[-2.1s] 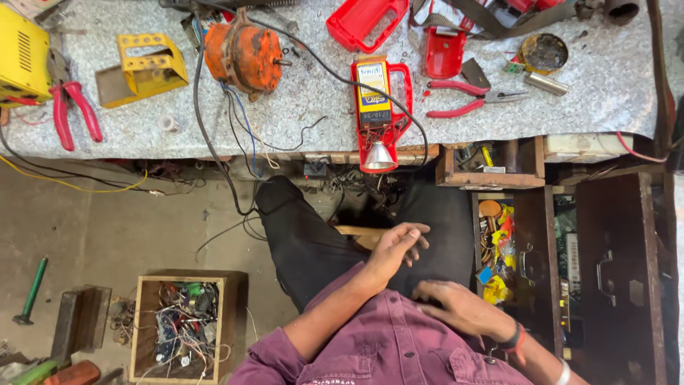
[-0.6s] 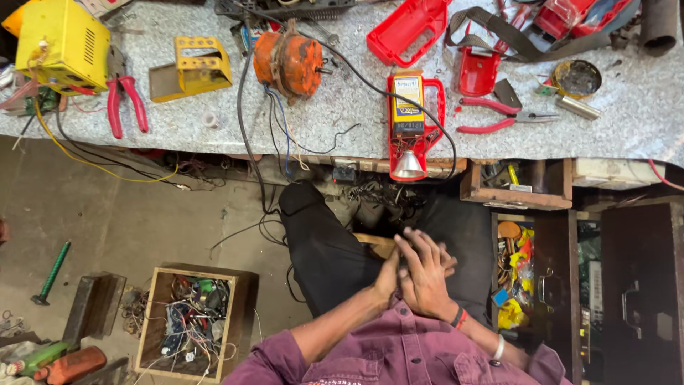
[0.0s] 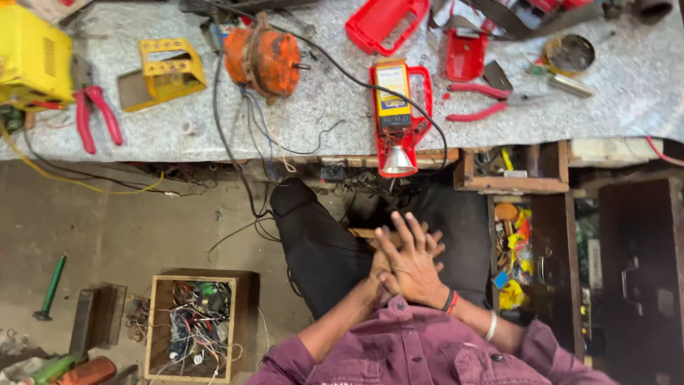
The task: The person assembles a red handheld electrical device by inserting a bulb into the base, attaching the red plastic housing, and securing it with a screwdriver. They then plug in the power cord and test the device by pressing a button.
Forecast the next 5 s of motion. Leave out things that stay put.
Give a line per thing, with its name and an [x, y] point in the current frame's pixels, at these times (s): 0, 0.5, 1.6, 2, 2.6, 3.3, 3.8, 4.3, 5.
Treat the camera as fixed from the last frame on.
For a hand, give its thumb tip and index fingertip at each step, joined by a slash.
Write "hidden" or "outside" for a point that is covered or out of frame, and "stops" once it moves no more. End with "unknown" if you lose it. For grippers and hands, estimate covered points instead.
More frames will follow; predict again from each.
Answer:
red flashlight body with yellow battery: [397, 115] [397, 115] [397, 115] [397, 115] [393, 124] [392, 127] [392, 127] [394, 128] [397, 133]
left hand: [383, 249]/[419, 226] [365, 272]/[373, 220] [312, 172]/[357, 128] [340, 171]/[352, 162] [375, 165]/[390, 161] [384, 168]/[392, 159] [388, 165]/[407, 171] [362, 158]/[406, 162] [377, 164]/[409, 171]
right hand: [376, 274]/[381, 230] [365, 286]/[365, 243] [384, 208]/[395, 160] [400, 175]/[411, 147] [403, 172]/[428, 162] [410, 166]/[445, 136] [405, 168]/[407, 162] [412, 172]/[408, 162] [416, 177]/[415, 172]

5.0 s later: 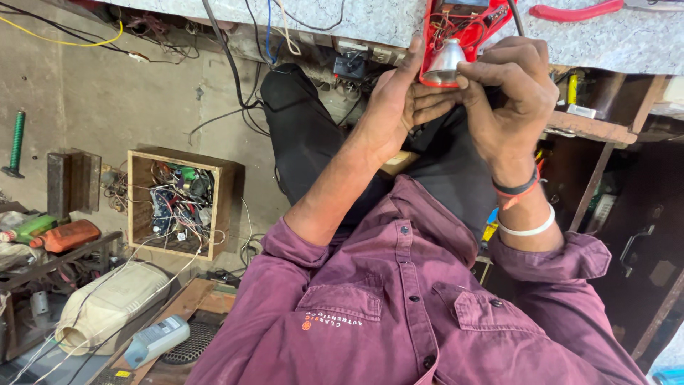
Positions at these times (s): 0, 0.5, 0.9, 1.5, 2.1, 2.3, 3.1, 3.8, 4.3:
red flashlight body with yellow battery: [460, 9] [459, 6] [457, 8] [460, 4] [459, 2] [460, 4] outside stops
black power cord: [516, 17] [516, 17] [516, 17] [516, 17] [516, 17] [516, 17] [516, 17] [516, 17] outside
left hand: [417, 54]/[452, 71] [436, 69]/[452, 74] [453, 67]/[466, 71] [449, 63]/[465, 71] [435, 57]/[461, 80] [433, 56]/[459, 76] [379, 82]/[429, 92] [368, 107]/[384, 104] [366, 72]/[375, 64]
right hand: [463, 80]/[466, 73] [451, 81]/[461, 74] [462, 80]/[470, 73] [471, 79]/[475, 70] [474, 76]/[474, 68] [465, 84]/[467, 81] [494, 113]/[488, 105] [466, 125]/[454, 117] [497, 51]/[512, 45]

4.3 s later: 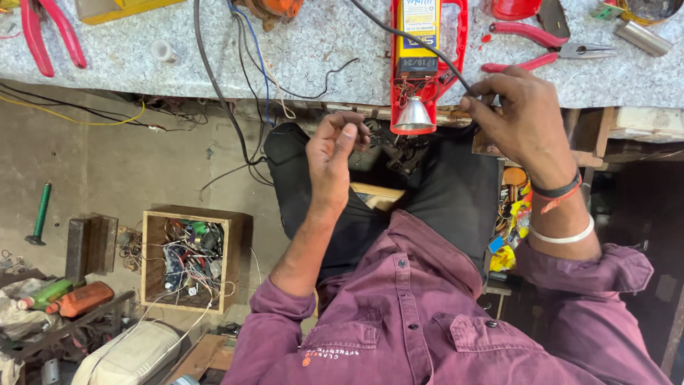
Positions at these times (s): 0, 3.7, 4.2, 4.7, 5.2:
red plastic housing half: hidden hidden hidden [436, 12] [422, 36]
black power cord: [440, 56] [374, 170] stops
left hand: [352, 127]/[359, 120] [388, 156]/[372, 135] [389, 155]/[374, 133] [374, 125]/[360, 107] [406, 50]/outside

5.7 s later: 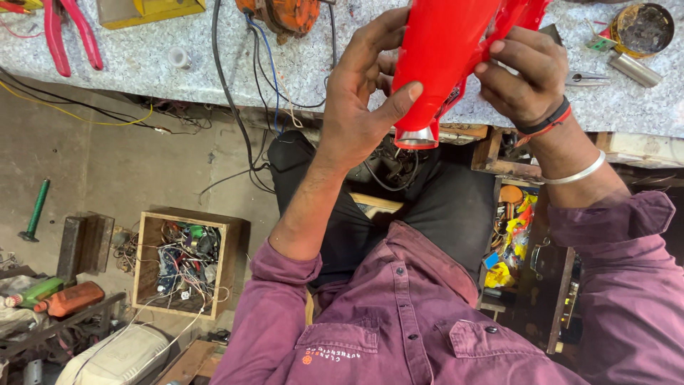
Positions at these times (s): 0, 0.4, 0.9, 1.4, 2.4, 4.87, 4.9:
red flashlight body with yellow battery: [447, 105] [447, 105] [447, 105] [447, 105] [419, 144] [427, 90] [427, 87]
red plastic housing half: [444, 48] [423, 63] [426, 79] [423, 80] [424, 85] [418, 86] [417, 85]
left hand: [419, 92]/[398, 22] [402, 58]/[401, 17] [413, 69]/[408, 37] [407, 81]/[393, 44] [417, 87]/[396, 47] [417, 32]/[400, 31] [418, 38]/[398, 31]
right hand: [477, 69]/[485, 70] [486, 39]/[481, 35] [481, 77]/[477, 65] [474, 90]/[468, 76] [459, 98]/[466, 77] [463, 37]/[454, 43] [464, 39]/[454, 44]

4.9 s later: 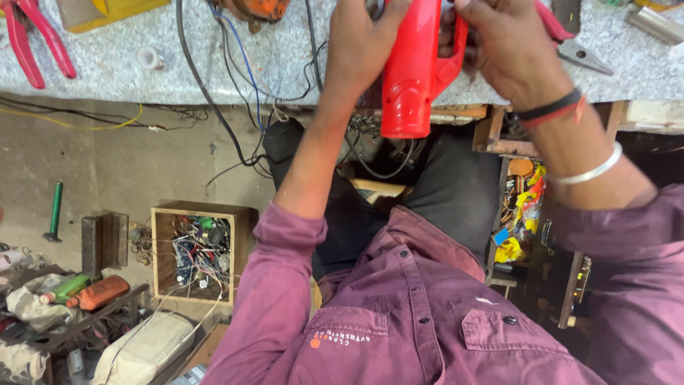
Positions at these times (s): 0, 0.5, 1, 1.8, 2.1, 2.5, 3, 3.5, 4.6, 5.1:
red flashlight body with yellow battery: [420, 59] [407, 82] [376, 63] [380, 65] [380, 66] [379, 68] [378, 69] [378, 67] hidden [401, 71]
red plastic housing half: [413, 56] [428, 43] [384, 31] [389, 30] [390, 31] [392, 31] [392, 31] [391, 31] hidden [415, 31]
left hand: [410, 0]/outside [416, 72]/outside [364, 63]/[366, 14] [383, 73]/[400, 20] unknown
right hand: outside/[452, 4] [444, 76]/[462, 60] [398, 107]/[421, 85] [422, 72]/[462, 8] [425, 69]/[464, 10] [446, 42]/[452, 22] [445, 55]/[462, 19] [453, 54]/[454, 49] [464, 58]/[468, 45] unknown

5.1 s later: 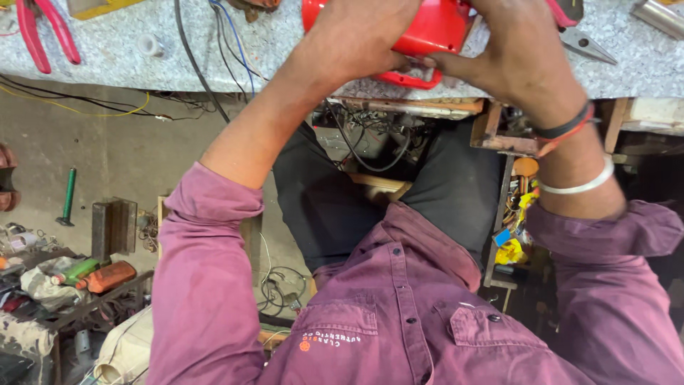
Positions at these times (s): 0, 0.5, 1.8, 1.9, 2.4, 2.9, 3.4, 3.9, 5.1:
red flashlight body with yellow battery: [406, 66] [413, 46] [417, 37] [415, 36] [412, 41] [403, 50] [402, 49] [418, 43] [412, 61]
red plastic housing half: [422, 27] [411, 15] [420, 15] [421, 13] [421, 18] [415, 26] [415, 26] [431, 17] [412, 46]
left hand: [414, 61]/[407, 8] [359, 58]/outside [378, 57]/[371, 31] [377, 52]/[375, 22] [372, 50]/[372, 24] [366, 62]/[371, 19] [362, 57]/[367, 26] [411, 54]/[405, 9] [448, 22]/[412, 31]

